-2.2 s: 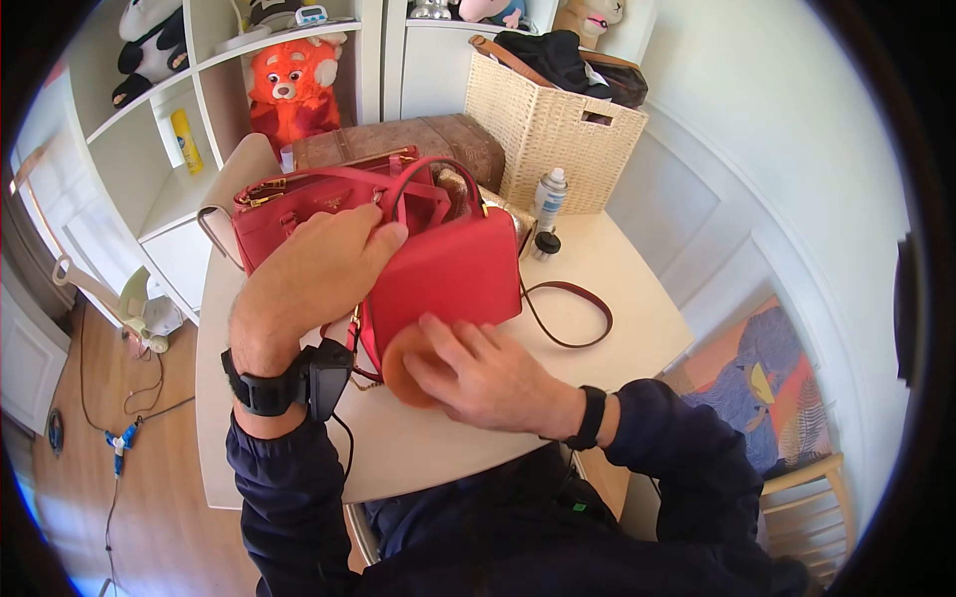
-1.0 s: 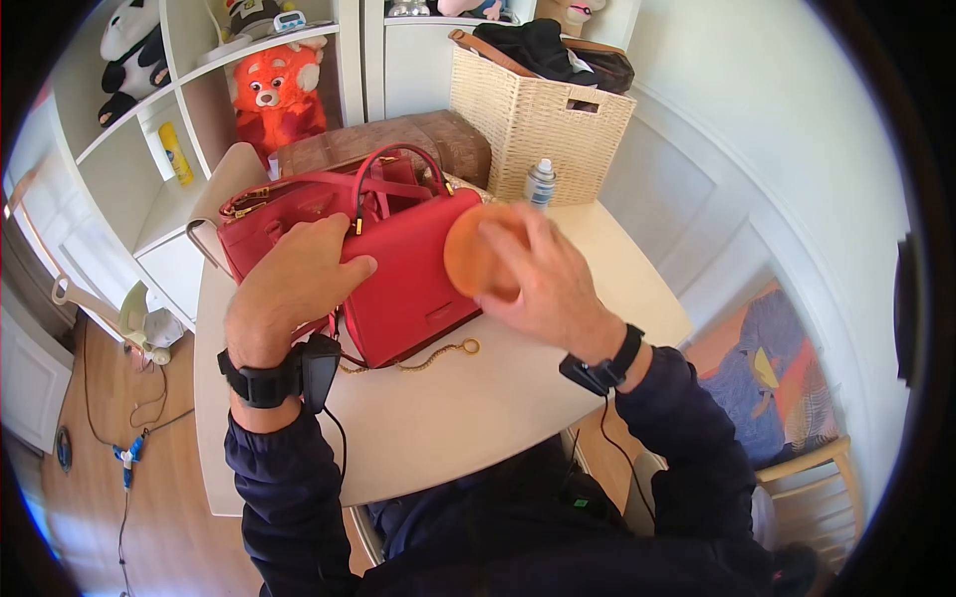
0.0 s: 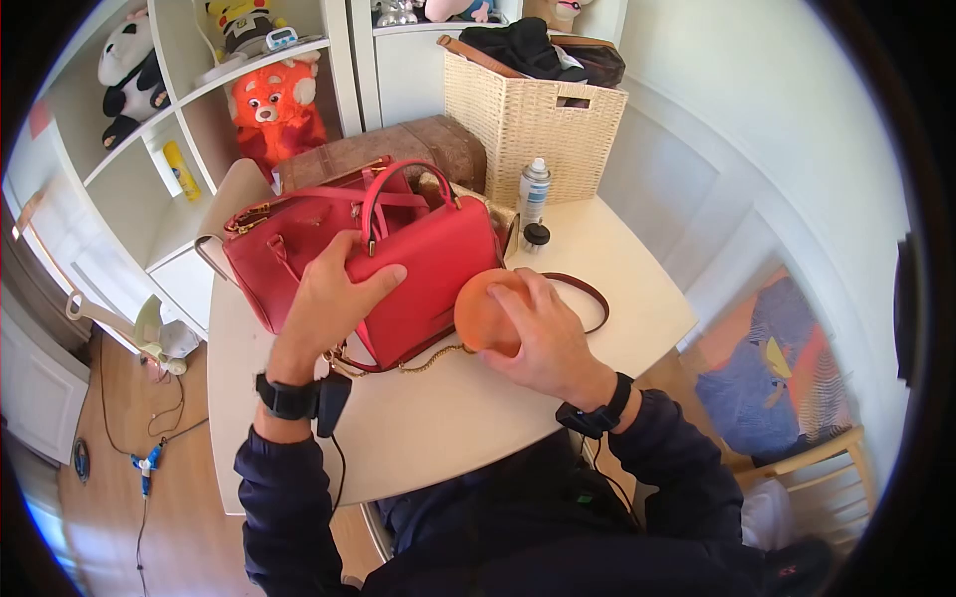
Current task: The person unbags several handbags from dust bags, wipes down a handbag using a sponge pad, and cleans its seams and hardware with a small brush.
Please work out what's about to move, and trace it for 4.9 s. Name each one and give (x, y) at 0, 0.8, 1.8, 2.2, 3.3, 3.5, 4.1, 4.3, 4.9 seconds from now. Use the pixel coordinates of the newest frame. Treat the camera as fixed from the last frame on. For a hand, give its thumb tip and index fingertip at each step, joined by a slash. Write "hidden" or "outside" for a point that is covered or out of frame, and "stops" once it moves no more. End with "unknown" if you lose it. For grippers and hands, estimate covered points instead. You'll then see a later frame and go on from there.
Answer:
small red top-handle handbag: (420, 281) (411, 285) (434, 249) (427, 296) (440, 299) (454, 328) (459, 336) (453, 333) (465, 340)
round orange sponge pad: (491, 312) (472, 292) (436, 300) (493, 310) (492, 344) (539, 340) (558, 326) (512, 353) (547, 327)
left hand: (403, 275)/(369, 244) (391, 294)/(385, 284) (369, 271)/(392, 291) (379, 275)/(395, 287) (398, 297)/(406, 295) (413, 307)/(432, 310) (417, 322)/(391, 311) (417, 325)/(397, 298) (413, 322)/(411, 308)
right hand: (491, 352)/(497, 290) (455, 336)/(489, 264) (442, 327)/(459, 266) (487, 348)/(495, 289) (491, 390)/(492, 318) (533, 393)/(537, 310) (547, 368)/(560, 302) (515, 396)/(509, 331) (541, 366)/(547, 303)

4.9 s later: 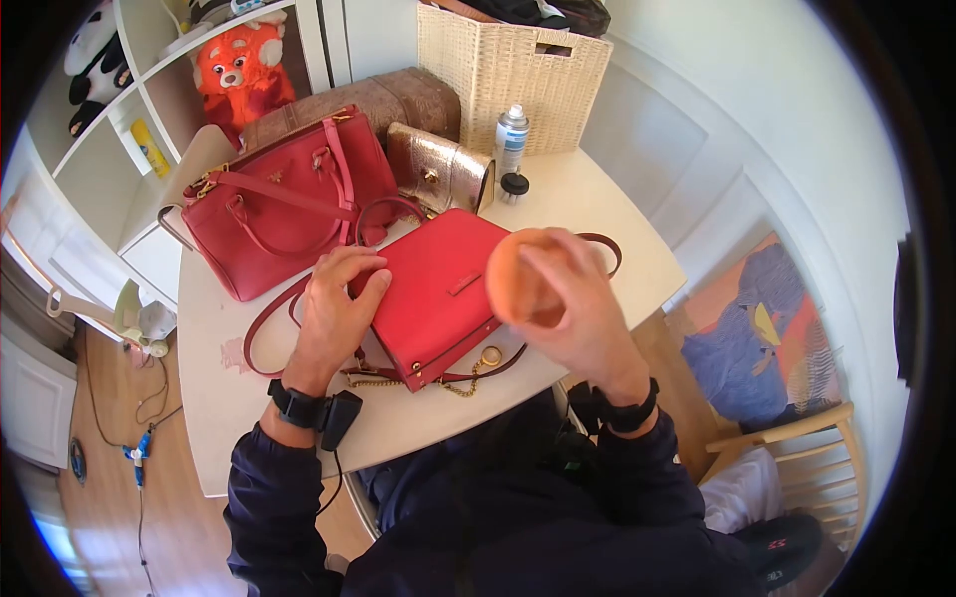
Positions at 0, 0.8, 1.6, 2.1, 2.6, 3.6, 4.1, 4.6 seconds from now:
small red top-handle handbag: (438, 296) (447, 265) (449, 256) (442, 297) (437, 298) (440, 282) (433, 277) (402, 245)
round orange sponge pad: (526, 279) (422, 344) (462, 323) (526, 276) (529, 270) (565, 234) (537, 252) (481, 218)
left hand: (382, 278)/(380, 263) (381, 277)/(380, 265) (381, 279)/(380, 267) (381, 279)/(380, 267) (396, 315)/(382, 268) (331, 259)/(346, 276) (346, 266)/(341, 293) (326, 239)/(340, 256)
right hand: (521, 322)/(526, 253) (438, 387)/(416, 323) (471, 356)/(468, 292) (517, 318)/(530, 249) (513, 311)/(536, 238) (551, 271)/(580, 199) (511, 320)/(552, 205) (453, 282)/(486, 168)

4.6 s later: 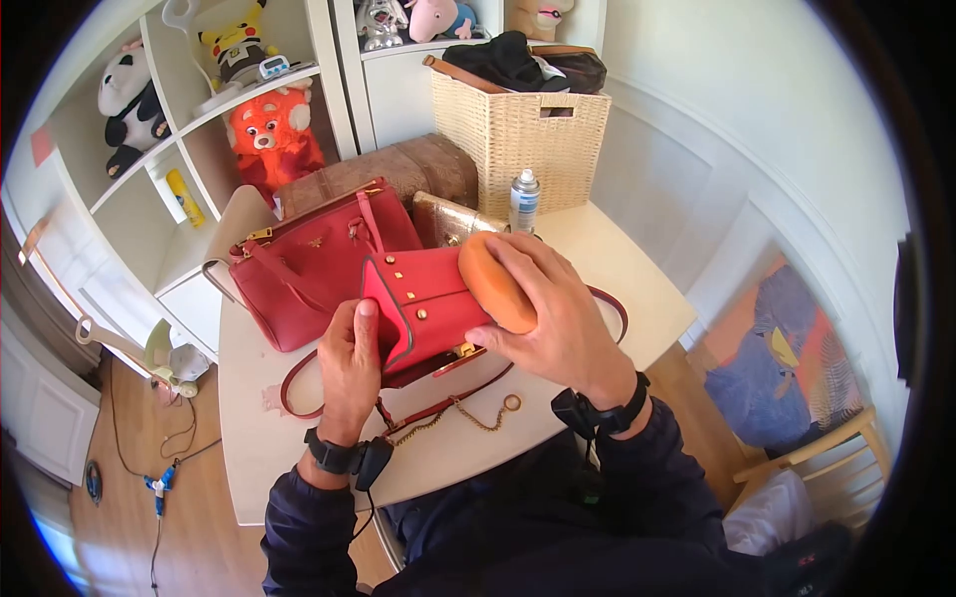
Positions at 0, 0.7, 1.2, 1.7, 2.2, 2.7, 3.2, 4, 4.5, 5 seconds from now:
small red top-handle handbag: (430, 306) (509, 267) (436, 295) (511, 271) (438, 297) (498, 275) (425, 294) (412, 287) (396, 289) (421, 267)
round orange sponge pad: (496, 282) (411, 291) (516, 280) (409, 284) (523, 279) (404, 301) (501, 290) (478, 264) (453, 267) (423, 333)
left hand: (364, 301)/(375, 315) (414, 338)/(362, 282) (420, 336)/(372, 280) (391, 331)/(356, 288) (408, 329)/(367, 283) (394, 334)/(362, 290) (403, 325)/(368, 279) (383, 303)/(343, 282) (377, 307)/(343, 283) (365, 304)/(349, 283)
right hand: (474, 337)/(498, 239) (440, 332)/(395, 242) (536, 309)/(510, 239) (426, 323)/(408, 248) (533, 312)/(522, 244) (417, 341)/(396, 262) (512, 321)/(502, 251) (488, 297)/(477, 232) (467, 299)/(449, 238) (439, 366)/(406, 308)

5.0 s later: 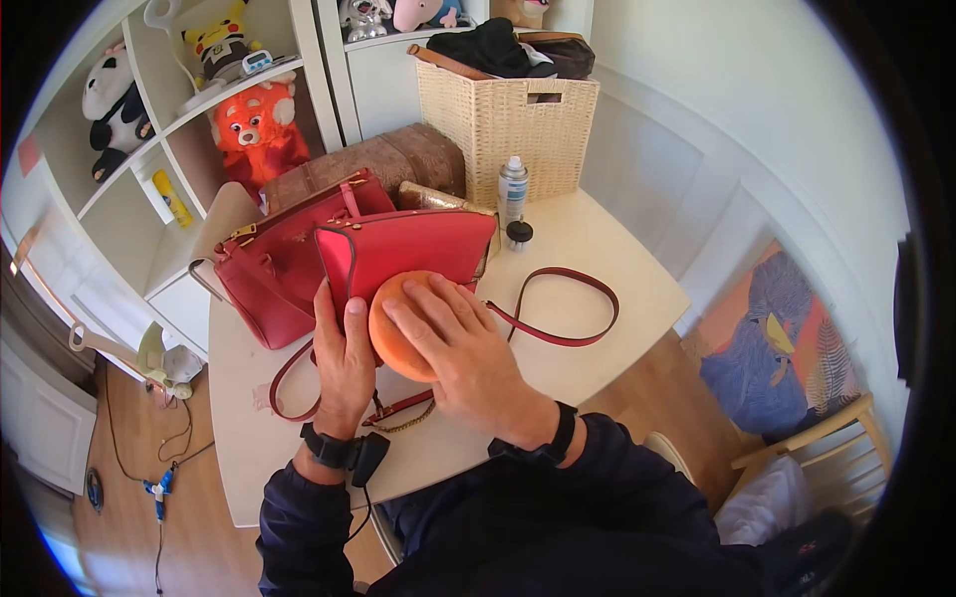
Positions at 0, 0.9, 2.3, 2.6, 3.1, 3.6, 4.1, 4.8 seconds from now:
round orange sponge pad: (411, 325) (444, 313) (399, 329) (403, 349) (392, 388) (421, 368) (436, 353) (470, 327)
left hand: (350, 298)/(335, 277) (362, 303)/(333, 272) (333, 291)/(343, 277) (336, 290)/(357, 276) (338, 286)/(367, 279) (342, 284)/(369, 278) (380, 302)/(360, 277) (372, 295)/(362, 284)
right hand: (428, 359)/(392, 301) (467, 344)/(441, 280) (418, 362)/(377, 309) (415, 370)/(374, 340) (411, 407)/(366, 399) (442, 387)/(398, 381) (461, 373)/(409, 357) (492, 349)/(448, 321)

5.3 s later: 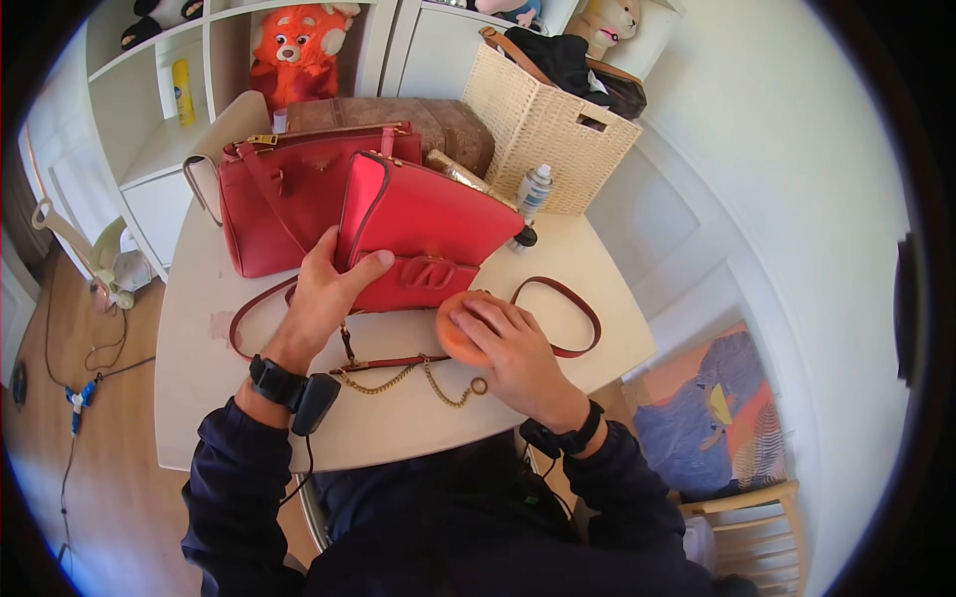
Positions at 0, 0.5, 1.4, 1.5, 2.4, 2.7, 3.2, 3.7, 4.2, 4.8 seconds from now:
small red top-handle handbag: (424, 233) (458, 259) (422, 334) (409, 343) (432, 273) (440, 279) (404, 304) (405, 300) (405, 286) (448, 254)
round orange sponge pad: (471, 327) (554, 339) (542, 308) (525, 321) (519, 294) (552, 284) (449, 251) (445, 250) (482, 267) (419, 312)
left hand: (387, 249)/(371, 231) (389, 302)/(395, 251) (355, 300)/(351, 244) (355, 311)/(355, 258) (380, 279)/(364, 187) (389, 278)/(373, 202) (400, 297)/(387, 245) (403, 300)/(394, 243) (397, 290)/(388, 234) (393, 277)/(378, 214)
right hand: (480, 364)/(459, 310) (567, 353)/(546, 310) (569, 301)/(541, 287) (551, 313)/(527, 296) (521, 309)/(525, 274) (544, 306)/(569, 258) (469, 274)/(465, 227) (473, 280)/(465, 239) (493, 305)/(489, 248) (427, 345)/(419, 291)

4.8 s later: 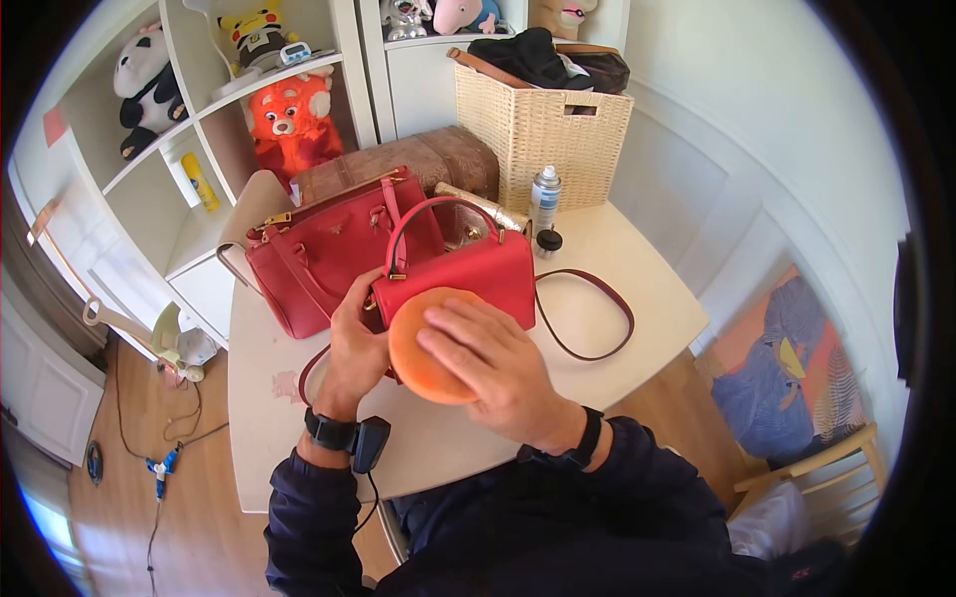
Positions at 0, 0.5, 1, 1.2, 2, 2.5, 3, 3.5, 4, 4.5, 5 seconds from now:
small red top-handle handbag: (463, 284) (480, 292) (439, 308) (460, 308) (465, 308) (472, 315) (469, 316) (447, 339) stops
round orange sponge pad: (441, 345) (399, 346) (502, 324) (547, 263) (550, 248) (564, 252) (589, 298) (539, 361) (549, 350) (538, 344) (535, 336)
left hand: (417, 316)/(392, 262) (417, 335)/(404, 282) (426, 326)/(400, 275) (429, 326)/(403, 277) (425, 331)/(404, 280) (427, 333)/(409, 279) (425, 335)/(411, 282) (405, 343)/(403, 291) (398, 338)/(400, 284) (400, 328)/(399, 287) (400, 318)/(398, 272)
right hand: (458, 371)/(434, 327) (410, 385)/(378, 349) (508, 355)/(490, 319) (562, 286)/(549, 241) (571, 267)/(547, 229) (584, 277)/(557, 234) (612, 319)/(585, 281) (562, 387)/(529, 341) (571, 377)/(540, 339) (559, 374)/(527, 340) (552, 362)/(524, 332)

